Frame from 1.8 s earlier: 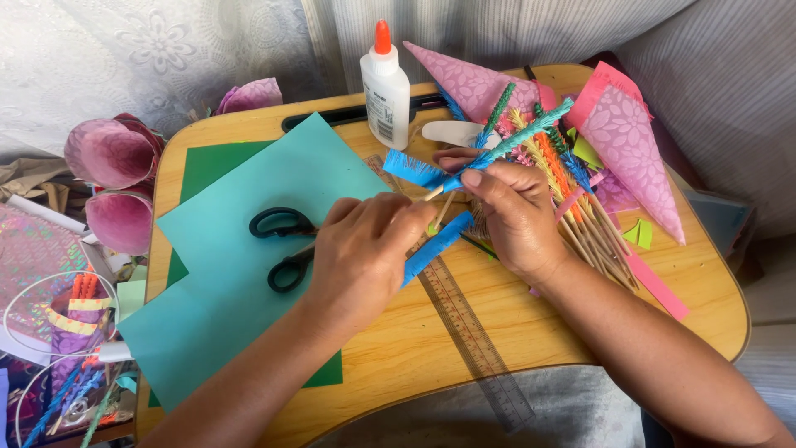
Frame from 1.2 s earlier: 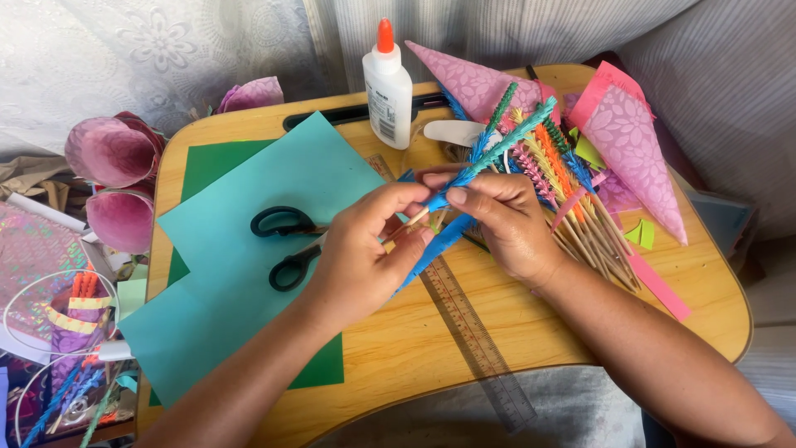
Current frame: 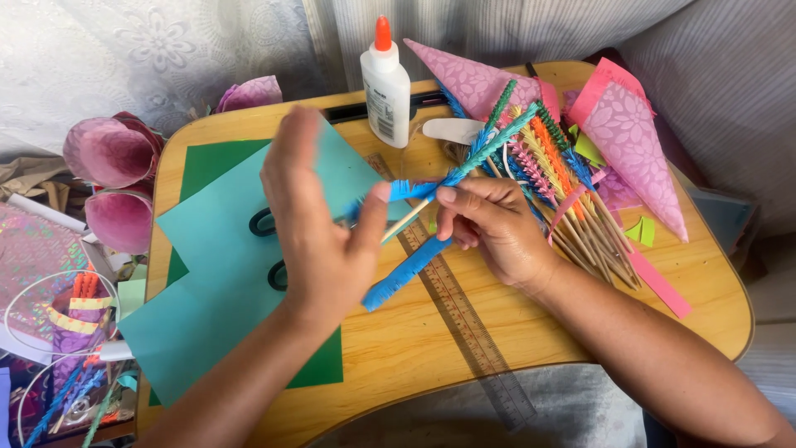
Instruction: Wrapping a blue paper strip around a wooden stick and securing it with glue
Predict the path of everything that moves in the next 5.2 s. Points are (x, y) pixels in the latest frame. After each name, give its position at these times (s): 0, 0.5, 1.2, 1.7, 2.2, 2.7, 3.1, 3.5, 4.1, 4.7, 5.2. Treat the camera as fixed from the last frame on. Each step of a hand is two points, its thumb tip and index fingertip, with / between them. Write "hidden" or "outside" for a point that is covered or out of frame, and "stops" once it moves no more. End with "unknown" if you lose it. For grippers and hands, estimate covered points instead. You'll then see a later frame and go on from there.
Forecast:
blue fringed paper strip: (400, 190) (433, 187) (420, 189) (429, 211) (435, 213) (437, 200) stops
left hand: (379, 184)/(312, 118) (421, 222)/(418, 182) (395, 206)/(409, 209) (407, 218)/(422, 205) (411, 218)/(436, 193) (405, 214)/(427, 190) (411, 216)/(430, 191) (412, 219)/(431, 192) (414, 218)/(434, 197) (419, 221)/(423, 215) (415, 220)/(426, 220)
right hand: (442, 193)/(442, 229) (446, 192)/(445, 226) (448, 193)/(442, 223) (435, 202)/(437, 143) (444, 203)/(439, 179) (431, 211)/(446, 208) (431, 209)/(438, 214) (436, 209)/(443, 213) stops

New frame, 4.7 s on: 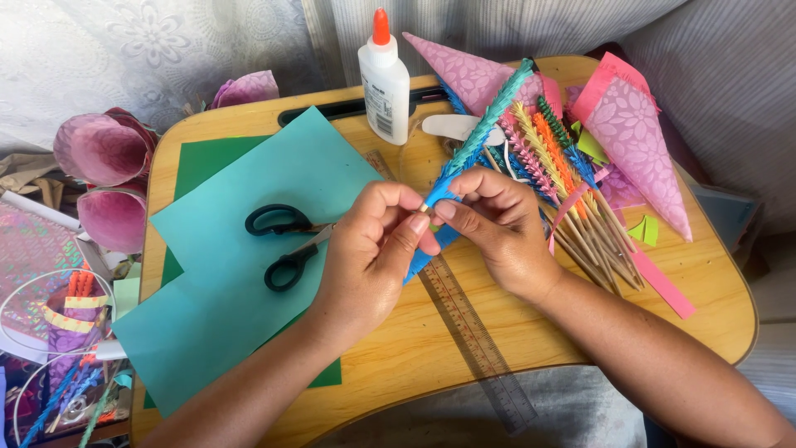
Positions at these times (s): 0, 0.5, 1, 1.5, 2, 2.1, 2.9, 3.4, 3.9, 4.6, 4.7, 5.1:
wooden stick with teal and blue fringe: (455, 165) (457, 168) (456, 167) (456, 166) (440, 160) (441, 160) (453, 160) (455, 159) (451, 159) stops
left hand: (418, 219)/(422, 212) (415, 218)/(425, 217) (414, 216)/(420, 199) (412, 212)/(428, 204) (402, 205)/(417, 195) (403, 206)/(418, 193) (418, 214)/(423, 204) (417, 213)/(427, 204) (412, 211)/(423, 200) (405, 208)/(418, 198) (405, 208)/(418, 199) (412, 211)/(420, 198)

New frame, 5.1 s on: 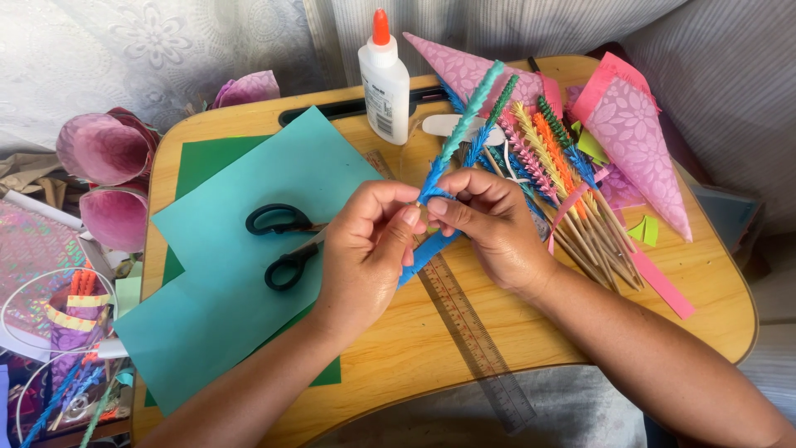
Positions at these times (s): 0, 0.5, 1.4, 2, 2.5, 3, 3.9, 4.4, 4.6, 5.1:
wooden stick with teal and blue fringe: (445, 156) (449, 156) (449, 156) (449, 154) (452, 157) (449, 157) (451, 157) (455, 157) (462, 159) (453, 152)
left hand: (412, 210)/(419, 198) (413, 212)/(422, 202) (411, 212)/(420, 197) (410, 210)/(420, 197) (423, 220)/(426, 205) (417, 215)/(424, 202) (409, 212)/(427, 204) (412, 212)/(420, 204) (431, 223)/(426, 203) (417, 216)/(423, 198)

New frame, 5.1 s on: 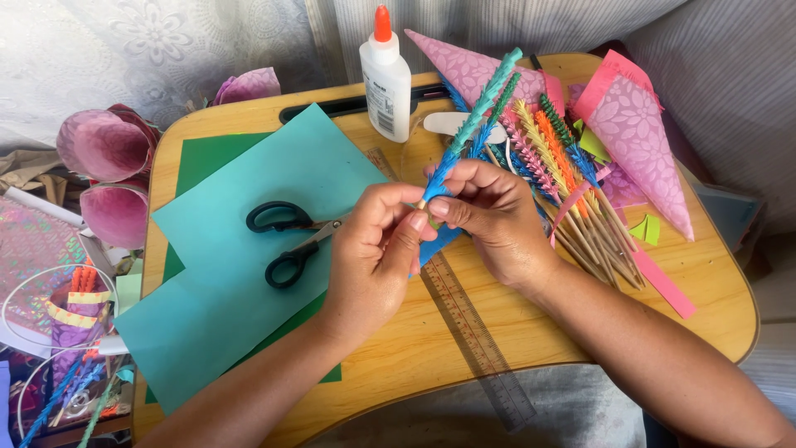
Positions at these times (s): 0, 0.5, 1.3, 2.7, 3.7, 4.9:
left hand: (419, 214)/(425, 196) (413, 212)/(424, 198) (416, 208)/(433, 201) (413, 215)/(419, 186) (416, 211)/(427, 187) (445, 222)/(429, 194)

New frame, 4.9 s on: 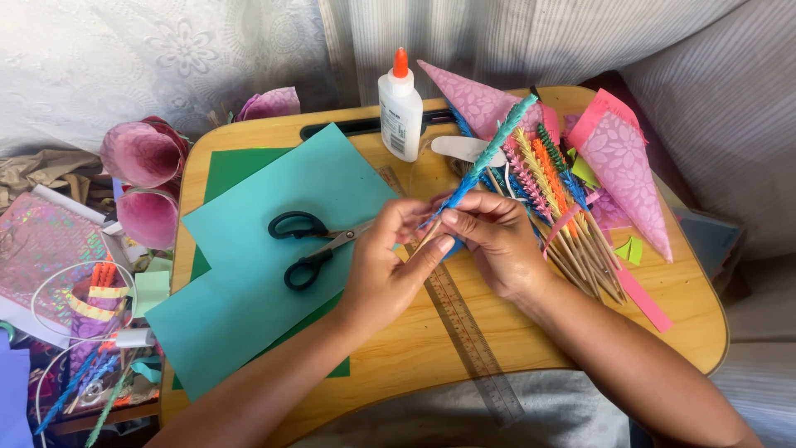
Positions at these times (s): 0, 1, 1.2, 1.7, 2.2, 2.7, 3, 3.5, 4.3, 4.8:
wooden stick with teal and blue fringe: (470, 180) (449, 193) (447, 196) (444, 199) (479, 170) (497, 148) (493, 151) (497, 148) (672, 84) (612, 92)
blue fringed paper strip: (448, 205) (418, 215) (416, 220) (418, 225) (448, 189) (467, 164) (464, 167) (468, 163) (622, 80) (564, 102)
white glue bottle with orange cap: (400, 112) (400, 112) (400, 112) (400, 112) (400, 112) (398, 111) (403, 117) (365, 54) (327, 24) (360, 27)
left hand: (449, 238)/(436, 213) (419, 225)/(422, 207) (419, 226)/(423, 210) (408, 204)/(421, 216) (401, 169)/(383, 150) (422, 143)/(390, 98) (423, 156)/(402, 120) (391, 86)/(374, 72) outside (348, 18)/(329, 3)
right hand: (442, 212)/(441, 206) (439, 226)/(437, 218) (436, 231)/(435, 223) (436, 228)/(436, 223) (468, 195)/(469, 190) (487, 165)/(491, 163) (483, 170)/(488, 168) (488, 169)/(489, 165) (637, 98)/(635, 121) (582, 116)/(590, 122)

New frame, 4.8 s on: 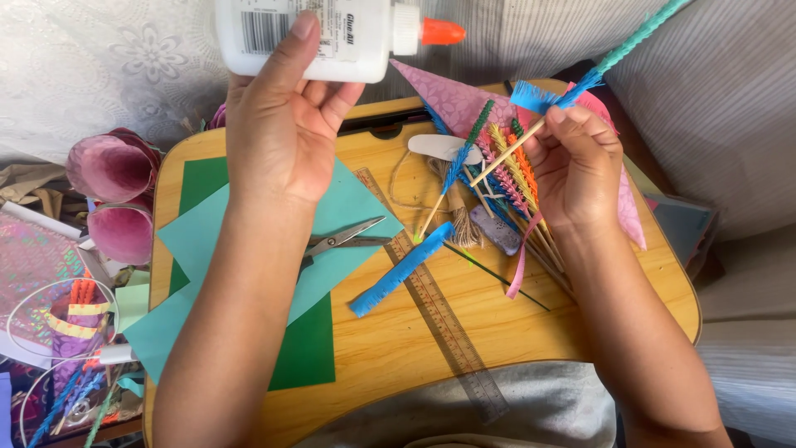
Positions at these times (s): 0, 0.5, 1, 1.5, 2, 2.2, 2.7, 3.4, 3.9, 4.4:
wooden stick with teal and blue fringe: (581, 87) (532, 112) (513, 128) (508, 132) (509, 131) (508, 131) (509, 131) (513, 130) (525, 115) (549, 95)
blue fringed paper strip: (535, 98) (489, 129) (497, 136) (493, 138) (493, 137) (493, 137) (492, 138) (485, 136) (483, 127) (506, 110)
white glue bottle with orange cap: (321, 35) (377, 62) (414, 78) (415, 79) (417, 81) (417, 81) (418, 81) (405, 76) (374, 69) (357, 103)
left hand: (307, 27)/(288, 11) (385, 69)/(376, 39) (442, 98)/(405, 78) (444, 103)/(409, 78) (447, 104)/(408, 80) (448, 105)/(410, 81) (449, 106)/(412, 84) (436, 97)/(397, 76) (399, 90)/(368, 65) (359, 147)/(378, 145)
right hand: (553, 112)/(561, 117) (513, 142)/(523, 136) (500, 151)/(504, 146) (497, 152)/(499, 150) (498, 150)/(499, 150) (498, 149)/(499, 151) (498, 150)/(499, 150) (500, 148)/(501, 147) (509, 143)/(518, 135) (525, 122)/(525, 118)

